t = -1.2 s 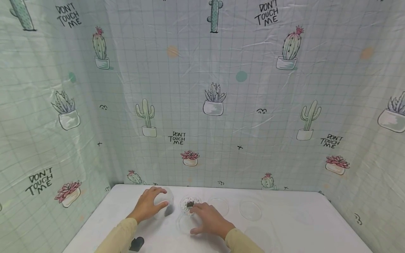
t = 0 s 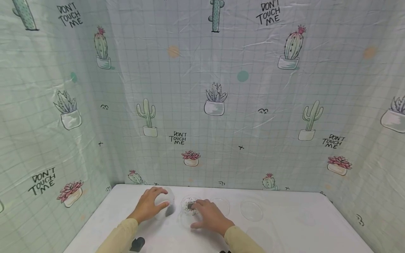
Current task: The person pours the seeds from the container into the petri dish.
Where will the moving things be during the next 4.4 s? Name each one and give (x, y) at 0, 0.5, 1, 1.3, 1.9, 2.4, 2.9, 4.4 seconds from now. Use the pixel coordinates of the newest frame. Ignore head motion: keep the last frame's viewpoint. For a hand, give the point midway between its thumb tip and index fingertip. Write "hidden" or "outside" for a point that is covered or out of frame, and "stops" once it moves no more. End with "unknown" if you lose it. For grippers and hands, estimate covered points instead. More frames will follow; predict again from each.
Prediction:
clear petri dish lid: (189, 218) (190, 216) (192, 214) (192, 212) (192, 209) (192, 208) (192, 207) (192, 205)
right hand: (190, 218) (190, 218) (191, 215) (191, 215) (191, 212) (191, 212) (190, 210) (190, 208)

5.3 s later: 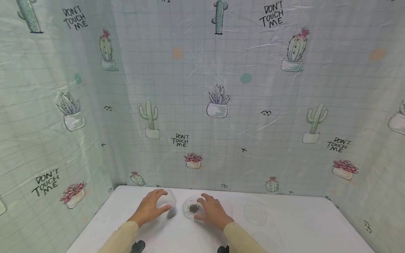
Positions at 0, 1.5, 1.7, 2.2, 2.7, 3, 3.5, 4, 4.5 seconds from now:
translucent plastic seed container: (166, 204) (165, 204) (165, 203) (165, 204) (168, 202) (171, 201) (175, 200) (183, 199) (189, 200)
left hand: (167, 202) (160, 202) (160, 202) (160, 201) (164, 198) (167, 197) (172, 196) (179, 195) (185, 196)
right hand: (194, 210) (215, 208) (217, 209) (221, 210) stops

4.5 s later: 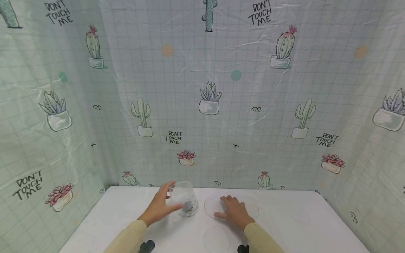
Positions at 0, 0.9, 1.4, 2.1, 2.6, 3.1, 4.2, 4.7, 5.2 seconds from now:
translucent plastic seed container: (182, 197) (186, 196) (189, 194) (191, 193) (193, 192) (194, 192) (196, 191) (198, 191) (200, 192)
left hand: (178, 193) (182, 193) (185, 192) (188, 191) (191, 190) (191, 189) (195, 188) (199, 188) (202, 190)

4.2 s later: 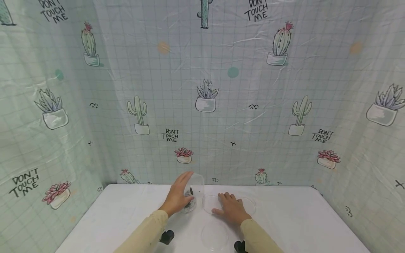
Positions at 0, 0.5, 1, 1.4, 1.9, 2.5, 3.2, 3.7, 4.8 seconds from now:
translucent plastic seed container: (193, 188) (196, 188) (197, 189) (199, 189) (201, 190) (202, 192) (202, 192) (204, 192) (206, 192)
left hand: (192, 185) (196, 186) (199, 187) (200, 188) (202, 189) (204, 191) (205, 191) (205, 192) (209, 190)

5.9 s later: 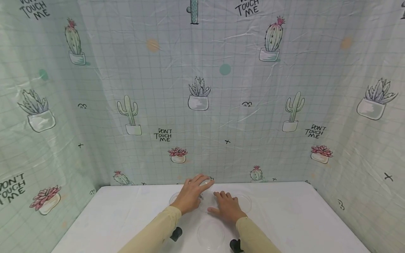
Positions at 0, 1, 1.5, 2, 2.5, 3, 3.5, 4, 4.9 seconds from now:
translucent plastic seed container: (203, 191) (204, 192) (205, 192) (205, 191) (205, 192) (205, 191) (202, 191) (199, 189) (194, 189)
left hand: (206, 190) (206, 192) (206, 192) (207, 192) (206, 192) (206, 192) (205, 191) (202, 189) (196, 189)

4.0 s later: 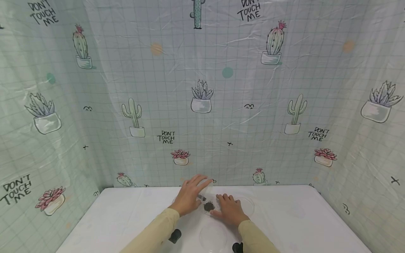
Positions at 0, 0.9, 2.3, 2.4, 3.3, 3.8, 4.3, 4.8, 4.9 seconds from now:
translucent plastic seed container: (202, 191) (196, 191) (191, 191) (191, 191) (180, 189) (171, 189) (163, 192) (158, 193) (157, 194)
left hand: (205, 191) (199, 191) (190, 191) (189, 191) (178, 188) (168, 188) (159, 190) (153, 192) (152, 193)

